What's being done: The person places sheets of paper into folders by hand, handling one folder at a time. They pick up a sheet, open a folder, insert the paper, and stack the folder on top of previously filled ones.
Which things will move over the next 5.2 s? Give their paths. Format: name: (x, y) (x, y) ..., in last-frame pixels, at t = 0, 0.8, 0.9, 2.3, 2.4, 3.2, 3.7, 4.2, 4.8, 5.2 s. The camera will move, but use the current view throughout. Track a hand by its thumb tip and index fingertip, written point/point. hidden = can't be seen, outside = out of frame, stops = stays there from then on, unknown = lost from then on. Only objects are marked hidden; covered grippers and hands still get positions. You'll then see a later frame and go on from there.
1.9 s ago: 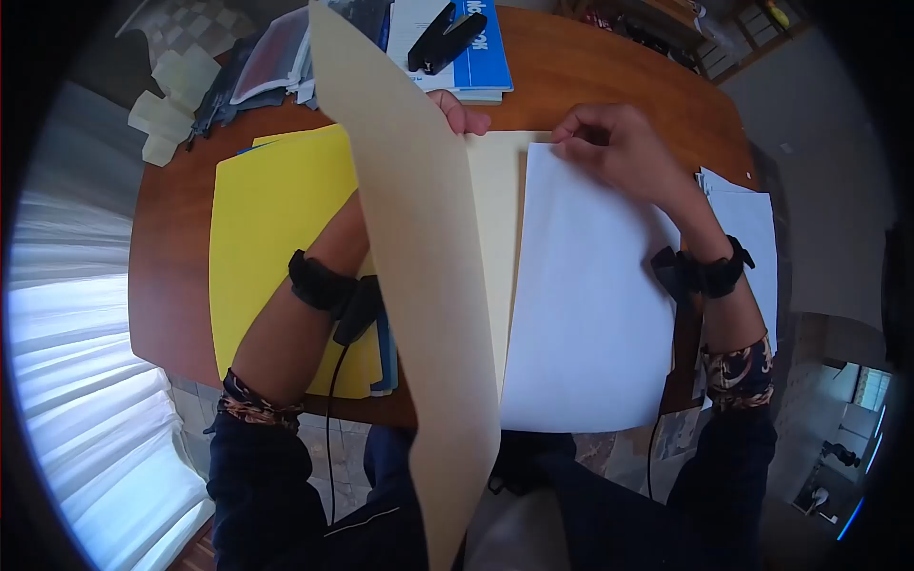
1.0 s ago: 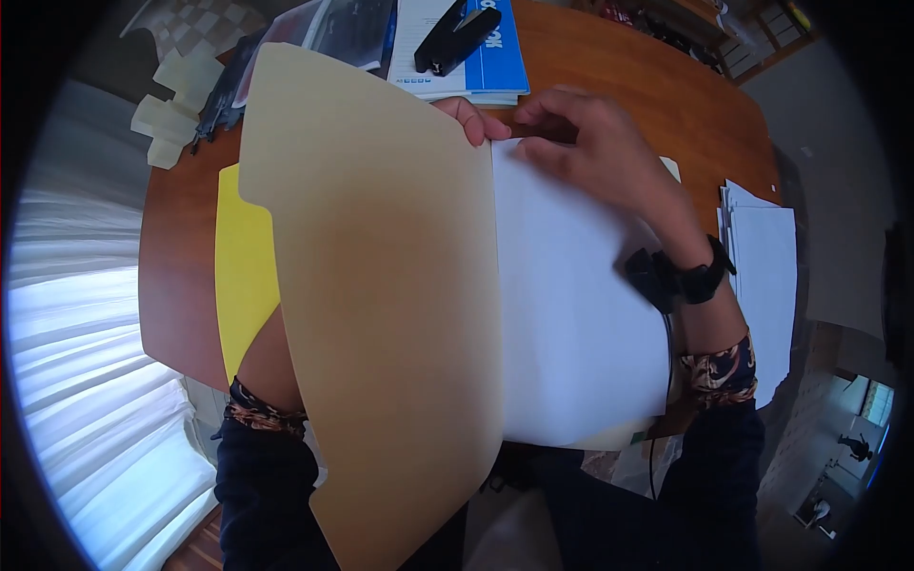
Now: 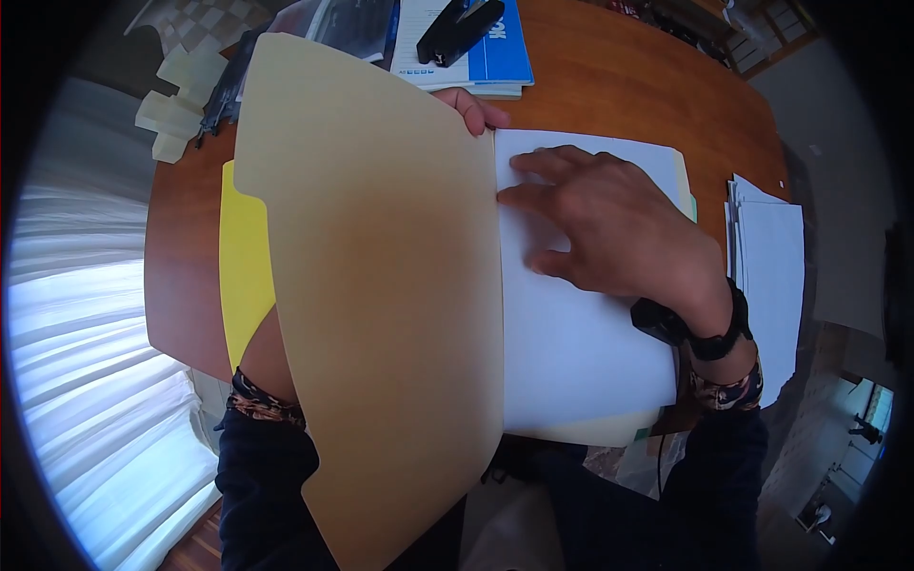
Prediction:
manila folder: (450, 283) (447, 285) (451, 286) (444, 316) (445, 318) (472, 273) (583, 286) (572, 297) (577, 283) (557, 264)
left hand: (472, 135)/(465, 139) (471, 137)/(473, 138) (471, 135)/(473, 138) (471, 129)/(474, 124) (471, 129)/(474, 124) (492, 130)/(500, 116) (494, 154)/(488, 103) (476, 136)/(481, 89) (473, 129)/(481, 92) (489, 129)/(494, 116)
right hand: (552, 244)/(527, 200) (542, 235)/(513, 166) (541, 233)/(511, 164) (528, 244)/(516, 145) (526, 243)/(517, 147) (604, 115)/(622, 59) (657, 140)/(651, 86) (562, 180)/(566, 132) (571, 155)/(584, 132) (612, 96)/(631, 99)

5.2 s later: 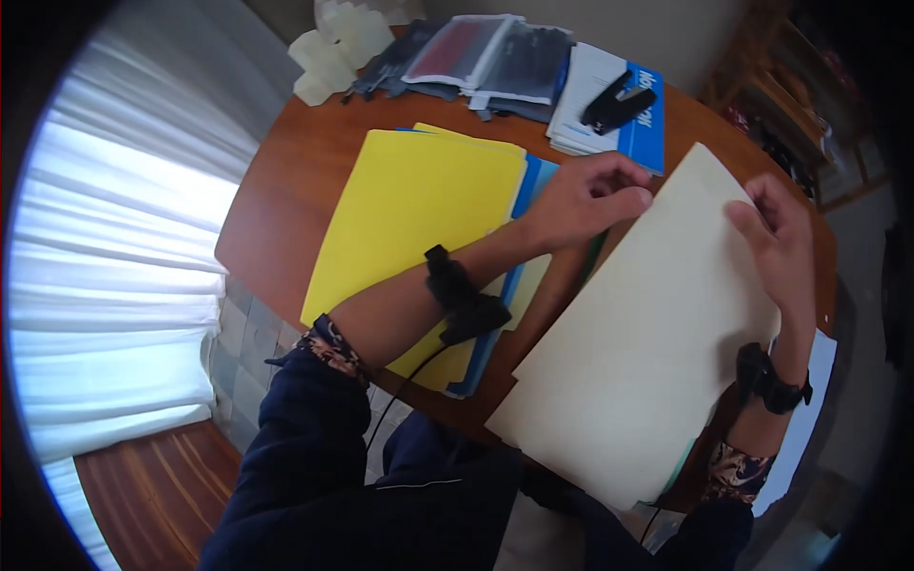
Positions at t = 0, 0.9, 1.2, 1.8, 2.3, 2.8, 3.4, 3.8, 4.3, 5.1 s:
manila folder: (650, 328) (426, 215) (411, 230) (428, 224) stops
white paper sheet: (800, 414) (800, 414) (800, 414) (800, 414) (800, 414) (800, 414) (800, 414) (781, 427) (769, 437) (743, 415)
left hand: (643, 200)/(644, 190) (355, 166)/(368, 158) (355, 195)/(359, 191) (463, 184)/(455, 166) (687, 315)/(705, 239) (683, 310)/(709, 238) (686, 306)/(718, 239) (686, 301)/(717, 240) (687, 302)/(708, 234) (684, 305)/(713, 251)
right hand: (733, 206)/(745, 212) (821, 190)/(809, 175) (838, 191)/(826, 167) (827, 192)/(815, 183) (819, 171)/(809, 174) (806, 220)/(804, 193) (785, 353)/(811, 325) (784, 354)/(809, 331) (792, 355)/(807, 349) (771, 287)/(769, 299)

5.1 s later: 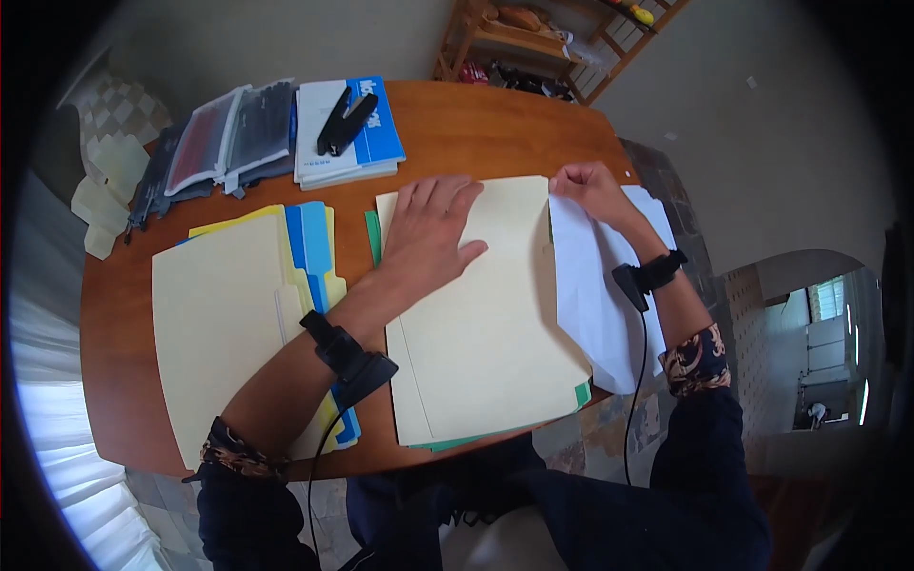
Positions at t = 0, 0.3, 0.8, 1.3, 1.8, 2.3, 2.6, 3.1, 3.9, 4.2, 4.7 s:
manila folder: (478, 311) (487, 306) (444, 317) (377, 319) (369, 317) (364, 312) (364, 312) (369, 325) (472, 321) (460, 306) (459, 287)
white paper sheet: (597, 293) (611, 302) (581, 323) (504, 314) (486, 300) (490, 286) (493, 290) (499, 300) hidden hidden hidden
left hand: (479, 250)/(478, 191) (465, 221)/(470, 180) (373, 147)/(373, 152) (369, 181)/(376, 186) (375, 194)/(377, 187) (380, 197)/(381, 194) (386, 189)/(385, 189) (379, 191)/(383, 189) (389, 202)/(392, 185) (383, 196)/(379, 171) (382, 177)/(388, 152)
right hand: (551, 187)/(555, 197) (543, 196)/(542, 205) (537, 177)/(543, 189) (425, 189)/(422, 181) (442, 298)/(426, 243) (447, 295)/(427, 245) (447, 295)/(428, 245) (447, 296)/(429, 248) (607, 150)/(558, 145) (575, 156)/(546, 139) (528, 186)/(520, 164)

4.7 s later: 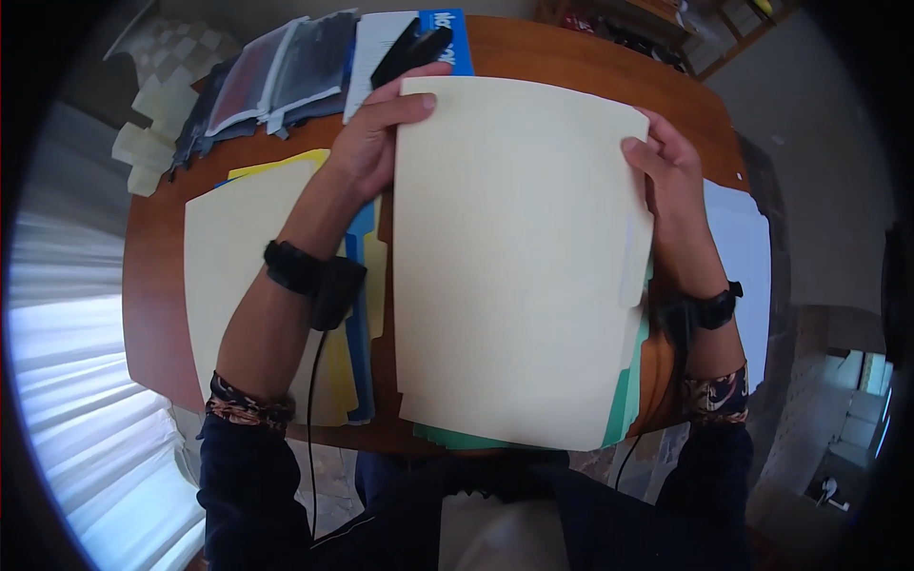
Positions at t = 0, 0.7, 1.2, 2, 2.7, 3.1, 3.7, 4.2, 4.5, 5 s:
manila folder: (521, 250) (368, 200) (248, 296) (246, 268) stops
white paper sheet: (740, 257) (740, 257) (740, 257) (740, 257) (740, 257) (740, 257) (706, 289) (709, 296) (704, 315) (699, 314)
left hand: (436, 103)/(451, 76) (242, 89)/(262, 57) (185, 265)/(188, 244) (537, 233)/(539, 153) (516, 220)/(510, 157) (517, 222)/(518, 167) (511, 222)/(522, 163) (510, 224)/(515, 165) (509, 224)/(514, 166) (505, 217)/(521, 154)
right hand: (626, 142)/(618, 114) (639, 131)/(602, 136) (619, 133)/(591, 142) (620, 136)/(596, 142) (676, 151)/(666, 142) (686, 239)/(699, 195) (679, 235)/(700, 196) (682, 237)/(703, 201) (685, 235)/(706, 206) (734, 209)/(731, 215)

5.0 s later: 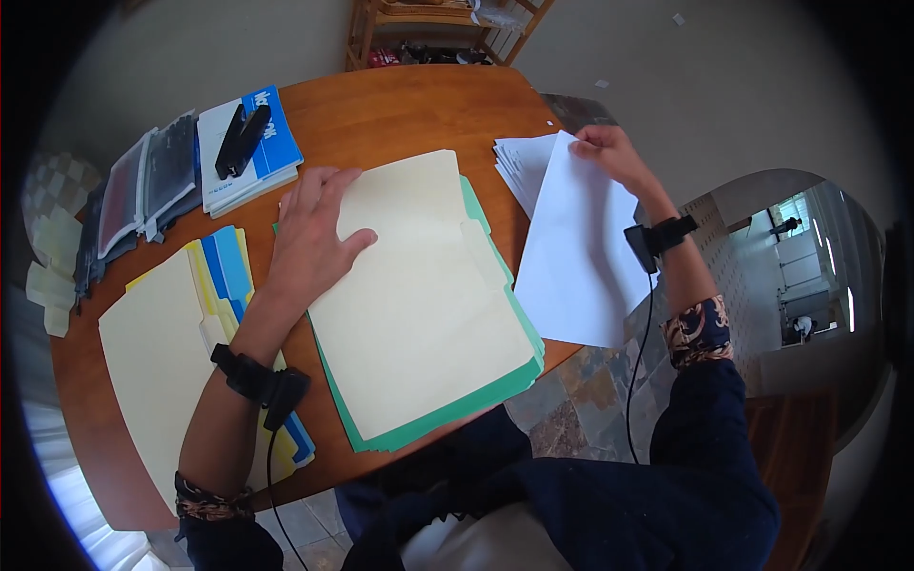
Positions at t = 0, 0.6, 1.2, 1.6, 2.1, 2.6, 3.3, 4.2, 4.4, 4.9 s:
manila folder: (411, 293) (414, 309) (415, 310) (409, 308) (381, 326) (314, 366) (299, 360) (298, 360) (297, 365) (301, 374)
white paper sheet: (583, 250) (593, 262) (623, 270) (557, 298) (547, 275) (465, 340) (438, 331) stops
left hand: (359, 236)/(352, 176) (344, 224)/(346, 192) (344, 225)/(356, 196) (339, 220)/(350, 199) (281, 186)/(283, 177) (263, 198)/(285, 194) (278, 213)/(290, 199) (275, 207)/(293, 189) (281, 206)/(294, 193) (286, 192)/(298, 188)
right hand: (571, 145)/(571, 152) (600, 133)/(604, 140) (572, 164)/(571, 169) (507, 202)/(510, 208) (514, 164)/(506, 169) (390, 207)/(377, 201) (388, 340)/(349, 271) (383, 332)/(347, 264) stops

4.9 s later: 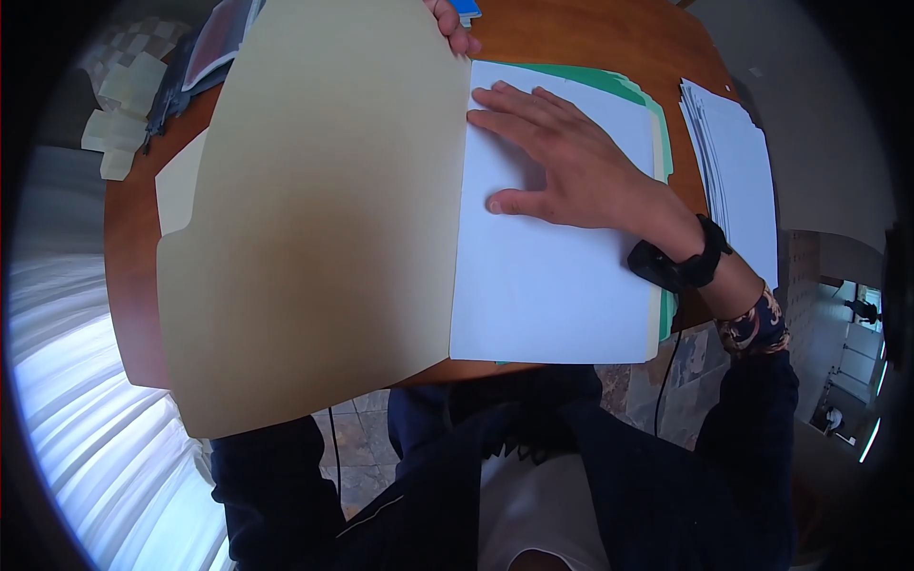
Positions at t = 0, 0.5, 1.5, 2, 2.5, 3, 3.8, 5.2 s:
manila folder: (400, 214) (425, 210) (553, 155) (564, 93) (361, 75) (217, 256) (250, 178) (250, 178)
left hand: (430, 31)/(444, 31) (484, 31)/(490, 34) (468, 19)/(457, 1) (508, 33)/(491, 6) (235, 29)/(247, 12) (152, 265)/(153, 236) (581, 132)/(581, 60) (522, 127)/(523, 66)
right hand: (495, 193)/(480, 114) (699, 55)/(655, 41) (648, 94)/(631, 97) (683, 76)/(657, 78) (678, 76)/(649, 77) (666, 76)/(642, 79) (688, 86)/(676, 83) (683, 134)/(695, 118)

